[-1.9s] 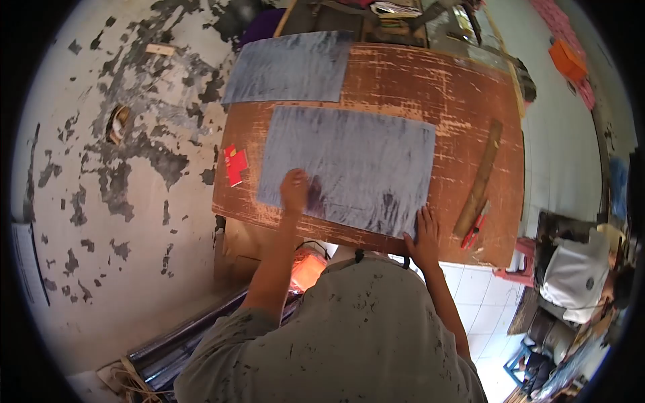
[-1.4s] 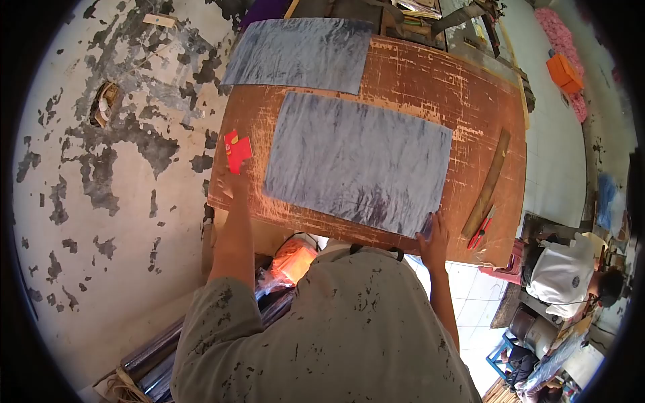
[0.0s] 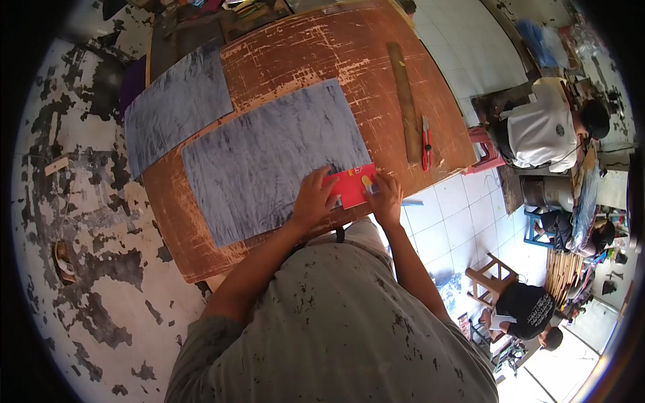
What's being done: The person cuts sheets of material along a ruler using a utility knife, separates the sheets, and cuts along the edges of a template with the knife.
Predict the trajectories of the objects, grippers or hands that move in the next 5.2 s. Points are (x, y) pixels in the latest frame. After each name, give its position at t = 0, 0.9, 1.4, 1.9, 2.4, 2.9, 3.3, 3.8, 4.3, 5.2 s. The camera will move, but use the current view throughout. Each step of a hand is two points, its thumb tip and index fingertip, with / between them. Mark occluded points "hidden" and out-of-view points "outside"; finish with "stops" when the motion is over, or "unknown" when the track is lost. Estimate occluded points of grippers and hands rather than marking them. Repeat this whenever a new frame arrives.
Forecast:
left hand: (336, 195)/(334, 175) (353, 201)/(359, 174) (354, 202)/(358, 172) (353, 201)/(357, 173) (356, 201)/(355, 175) (355, 201)/(353, 178) (353, 202)/(352, 183) (344, 199)/(348, 179) (324, 203)/(312, 187) (348, 199)/(349, 183)
right hand: (365, 192)/(375, 174) (376, 172)/(371, 157) stops

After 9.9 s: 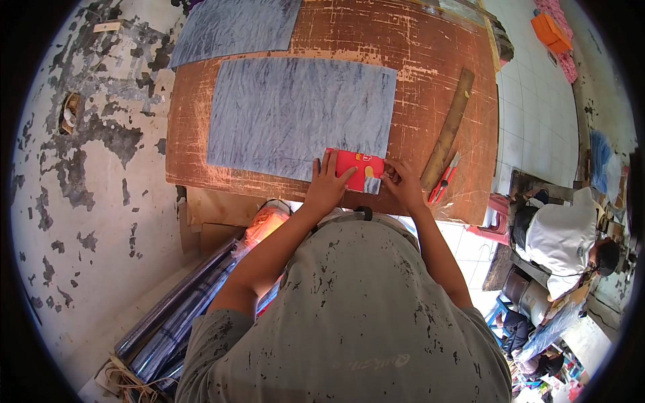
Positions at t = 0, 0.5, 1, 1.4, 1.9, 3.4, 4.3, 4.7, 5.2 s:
left hand: (345, 187)/(353, 166) (345, 187)/(354, 167) (344, 187)/(355, 167) (339, 182)/(354, 167) stops

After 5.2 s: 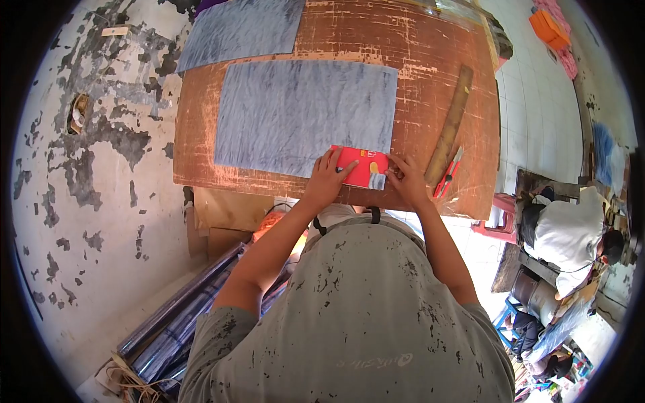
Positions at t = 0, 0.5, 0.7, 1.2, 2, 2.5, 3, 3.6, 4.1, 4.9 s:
right hand: (388, 173)/(388, 156) (388, 173)/(388, 155) (387, 174)/(388, 155) (387, 174)/(389, 155) (387, 173)/(388, 155) (387, 173)/(388, 155) (387, 173)/(388, 155) (387, 173)/(388, 155) (387, 173)/(388, 155) (395, 175)/(400, 161)

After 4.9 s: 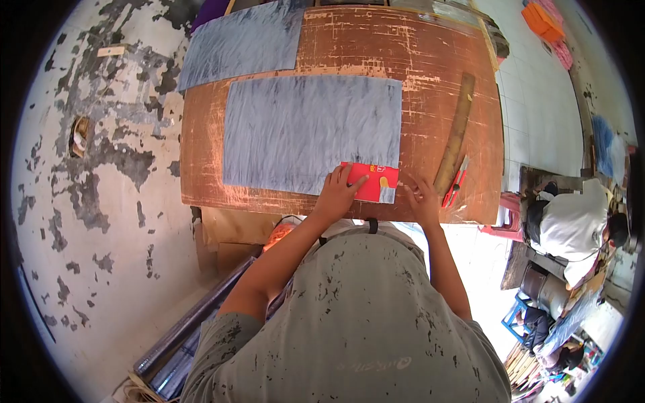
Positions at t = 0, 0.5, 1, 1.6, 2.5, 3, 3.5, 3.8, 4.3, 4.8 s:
left hand: (354, 193)/(366, 175) (351, 192)/(366, 175) (347, 193)/(364, 176) (337, 194)/(349, 176) (338, 196)/(353, 179) (338, 196)/(356, 183) (340, 196)/(357, 183) (339, 198)/(357, 182) (340, 196)/(357, 182) (345, 198)/(355, 181)
right hand: (404, 189)/(409, 175) (380, 194)/(393, 176) (376, 191)/(388, 174) (376, 192)/(388, 174) (377, 193)/(390, 174) (378, 193)/(394, 178) (378, 195)/(394, 178) (377, 194)/(394, 179) (377, 194)/(394, 178) (387, 193)/(393, 175)

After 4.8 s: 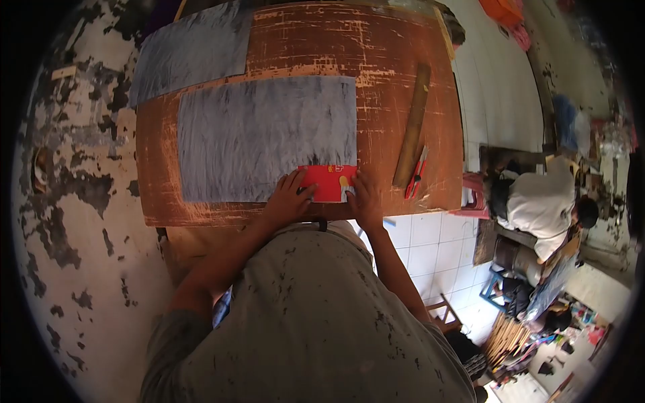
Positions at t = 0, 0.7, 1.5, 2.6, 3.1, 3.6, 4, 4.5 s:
red T-shaped card template: (326, 181) (325, 105) (281, 118) (267, 123) stops
red utility knife: (416, 173) (419, 166) (425, 174) (417, 176) (424, 181) (438, 195) (435, 190) (468, 214)
left hand: (307, 202)/(314, 185) (311, 126)/(310, 110) (282, 137)/(269, 121) (350, 166)/(349, 132) (341, 120)/(331, 94) (341, 121)/(333, 94) (340, 120)/(332, 94) (256, 164)/(237, 150)
right hand: (348, 192)/(353, 174) (387, 187)/(396, 170) (418, 184)/(426, 179) (412, 182)/(419, 184) (419, 187)/(427, 187) (430, 195)/(437, 198) (425, 197)/(435, 199) (457, 211)/(460, 216)

